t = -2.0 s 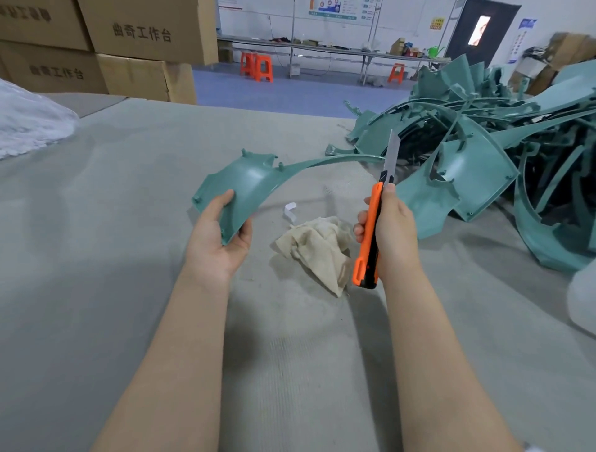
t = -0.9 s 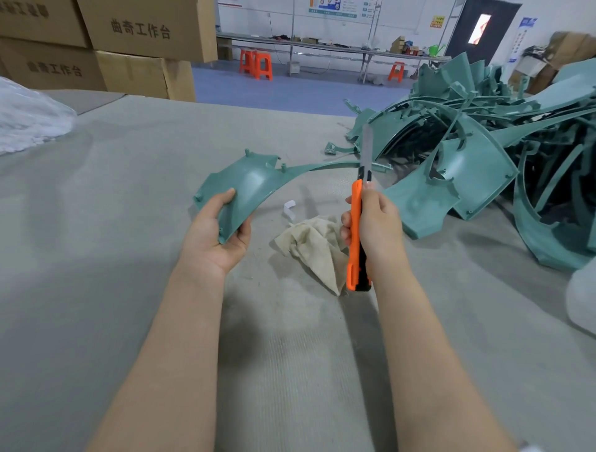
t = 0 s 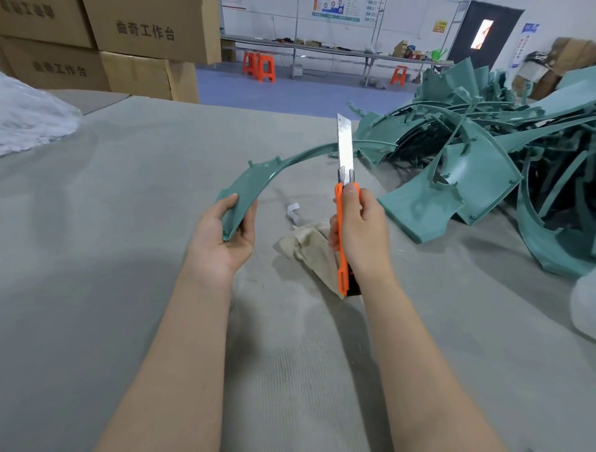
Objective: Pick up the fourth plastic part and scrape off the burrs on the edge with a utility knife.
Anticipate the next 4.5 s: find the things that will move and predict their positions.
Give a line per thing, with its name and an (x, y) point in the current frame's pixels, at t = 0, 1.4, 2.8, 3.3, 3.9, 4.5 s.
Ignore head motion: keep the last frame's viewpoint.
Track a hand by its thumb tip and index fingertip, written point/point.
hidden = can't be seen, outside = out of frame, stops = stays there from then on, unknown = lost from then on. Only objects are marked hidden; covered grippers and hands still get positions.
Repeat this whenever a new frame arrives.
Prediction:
orange utility knife: (345, 205) (294, 220) (289, 228) (301, 218) (283, 228) (298, 219)
right hand: (350, 184)/(336, 210) (291, 201)/(289, 223) (283, 212)/(285, 235) (298, 198)/(293, 222) (277, 212)/(282, 236) (292, 202)/(291, 223)

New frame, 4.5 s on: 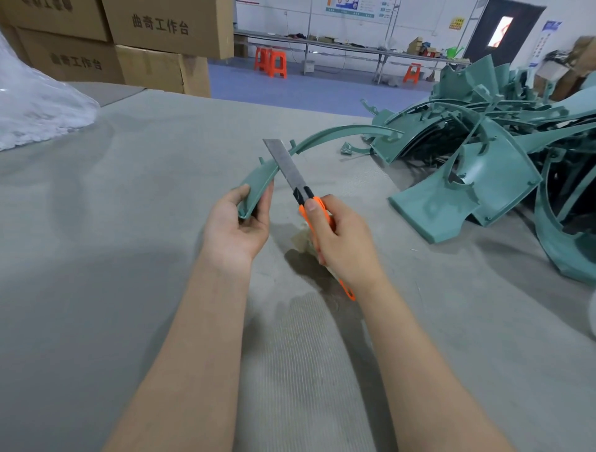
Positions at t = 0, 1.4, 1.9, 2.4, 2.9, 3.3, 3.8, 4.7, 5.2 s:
curved green plastic part: (260, 180) (260, 177) (256, 181) (255, 178) (254, 173) (248, 170) (250, 167) (238, 158) (241, 161)
orange utility knife: (312, 214) (315, 212) (307, 221) (289, 235) (321, 214) (319, 219) (291, 236) (305, 230) (322, 218)
left hand: (257, 184)/(265, 177) (256, 183)/(267, 175) (253, 184)/(258, 180) (249, 186)/(256, 178) (249, 178)/(248, 177) (246, 176)/(244, 172) (246, 179)/(245, 177) (240, 167)/(240, 161) (241, 166)/(241, 160)
right hand: (307, 197)/(305, 219) (312, 194)/(307, 212) (303, 205)/(302, 226) (282, 223)/(285, 242) (316, 198)/(312, 219) (312, 204)/(307, 223) (284, 223)/(285, 243) (297, 217)/(297, 238) (318, 201)/(313, 223)

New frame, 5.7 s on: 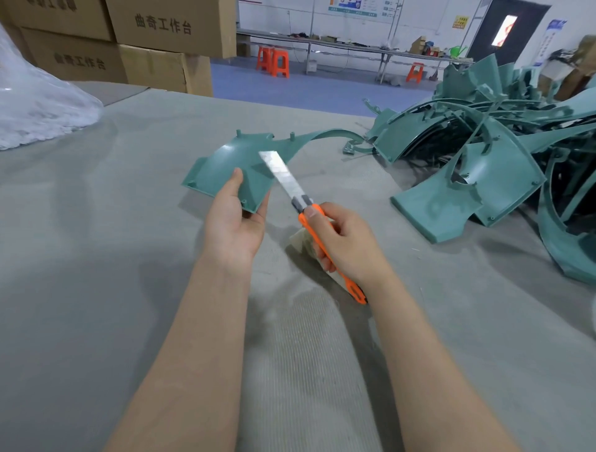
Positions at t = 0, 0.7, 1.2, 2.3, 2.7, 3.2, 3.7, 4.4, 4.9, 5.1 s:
curved green plastic part: (246, 163) (267, 168) (268, 171) (275, 163) (282, 160) (284, 167) (261, 166) (265, 167) stops
orange utility knife: (314, 224) (371, 198) (366, 202) (400, 195) (399, 202) (402, 203) (412, 205) (400, 203) (394, 200) (390, 201)
left hand: (245, 169)/(248, 166) (258, 179)/(257, 174) (258, 179)/(257, 177) (264, 167)/(260, 155) (273, 169)/(272, 154) (273, 171)/(272, 158) (247, 177)/(245, 169) (253, 178)/(252, 170) stops
right hand: (308, 206)/(303, 227) (377, 175)/(355, 195) (375, 180)/(353, 198) (382, 171)/(378, 188) (377, 195)/(379, 198) (379, 195)/(382, 198) (414, 179)/(400, 197) (414, 178)/(386, 198) (406, 178)/(385, 202) (397, 179)/(378, 203)

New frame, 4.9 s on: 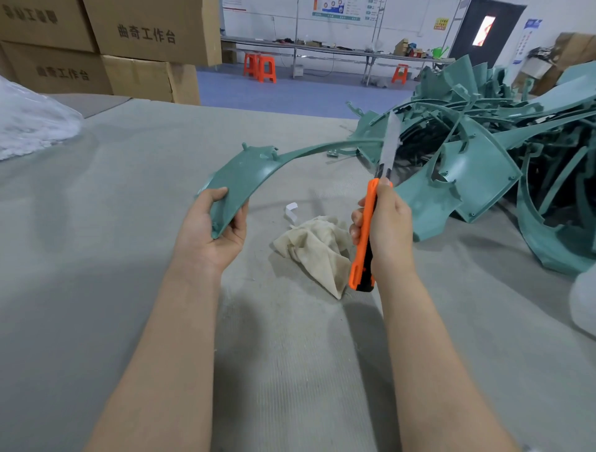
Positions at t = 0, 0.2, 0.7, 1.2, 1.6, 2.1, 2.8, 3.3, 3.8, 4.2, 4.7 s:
curved green plastic part: (245, 175) (244, 175) (253, 184) (245, 182) (246, 184) (241, 186) (240, 175) (233, 181) (234, 177) (240, 167) (246, 170)
orange utility knife: (372, 201) (369, 202) (304, 217) (317, 210) (300, 218) (283, 226) (272, 235) (267, 240) (288, 223) (303, 216) (296, 222)
left hand: (232, 188)/(230, 176) (230, 189)/(229, 178) (241, 196)/(240, 189) (237, 192)/(239, 187) (240, 191)/(240, 188) (240, 189)/(246, 185) (232, 183)/(243, 173) (230, 183)/(241, 176) (230, 182)/(239, 171) (248, 174)/(247, 170) (253, 176)/(259, 168)
right hand: (383, 179)/(364, 204) (375, 180)/(357, 205) (299, 195)/(294, 224) (313, 191)/(303, 217) (294, 200)/(293, 225) (275, 210)/(281, 237) (265, 222)/(280, 247) (259, 229)/(278, 252) (281, 209)/(283, 235) (296, 198)/(297, 231) (290, 202)/(296, 239)

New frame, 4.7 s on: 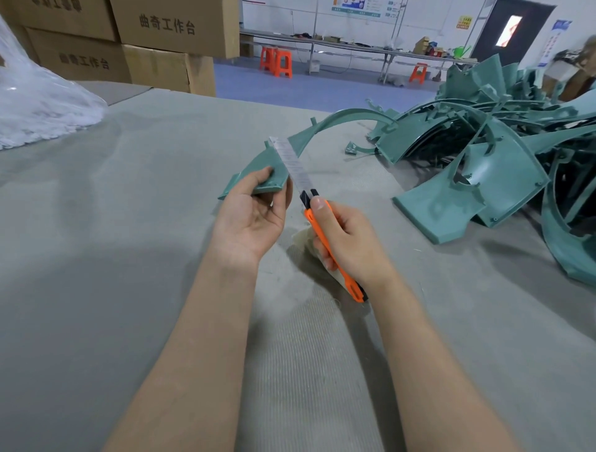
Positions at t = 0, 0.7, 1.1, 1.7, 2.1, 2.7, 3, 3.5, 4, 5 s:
curved green plastic part: (270, 162) (277, 157) (273, 162) (325, 178) (296, 189) (299, 192) (295, 192) (285, 185) (286, 183) (286, 180)
orange utility knife: (318, 217) (309, 222) (296, 232) (393, 198) (393, 202) (383, 199) (387, 197) (375, 208) (364, 213) (365, 207)
left hand: (276, 169)/(282, 161) (271, 170)/(279, 164) (272, 170)/(276, 162) (243, 141)/(291, 160) (277, 180)/(285, 177) (281, 181)/(286, 177) (276, 181)/(282, 177) (266, 179)/(276, 178) (267, 175)/(277, 176) (267, 173)/(275, 175)
right hand: (313, 197)/(316, 234) (304, 202)/(311, 242) (292, 210)/(298, 244) (366, 195)/(383, 204) (386, 173)/(368, 194) (358, 198)/(356, 215) (361, 195)/(361, 212) (370, 178)/(360, 211) (359, 184)/(349, 220) (363, 179)/(350, 218)

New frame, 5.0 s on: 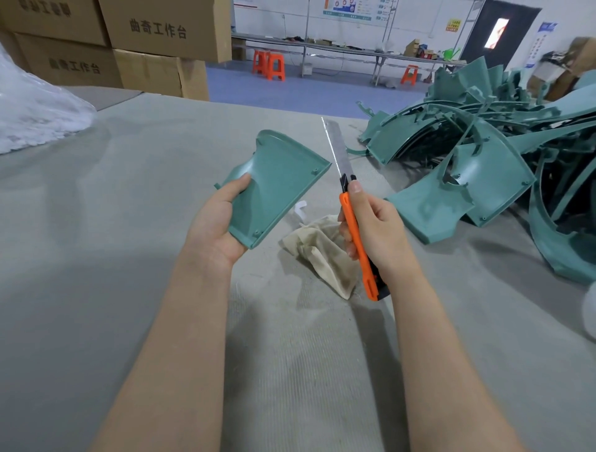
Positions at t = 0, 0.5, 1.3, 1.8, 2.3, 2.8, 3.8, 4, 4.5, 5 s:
curved green plastic part: (275, 184) (269, 183) (252, 175) (262, 175) (262, 171) (246, 163) (237, 153) (240, 151) (240, 151) (242, 159)
orange utility knife: (354, 209) (345, 216) (294, 245) (340, 213) (330, 223) (323, 229) (312, 250) (343, 222) (333, 227) (325, 225)
left hand: (256, 176)/(264, 178) (251, 177)/(259, 179) (233, 174)/(244, 172) (240, 168)/(247, 166) (239, 165)/(246, 161) (225, 162)/(229, 155) (216, 156)/(215, 148) (222, 153)/(219, 143) (218, 153)/(216, 146) (220, 160)/(233, 153)
right hand: (351, 181)/(340, 221) (339, 191)/(347, 231) (281, 228)/(294, 259) (335, 186)/(328, 223) (319, 196)/(323, 235) (310, 206)/(315, 240) (295, 231)/(310, 263) (331, 196)/(332, 229) (319, 203)/(327, 240) (312, 206)/(319, 241)

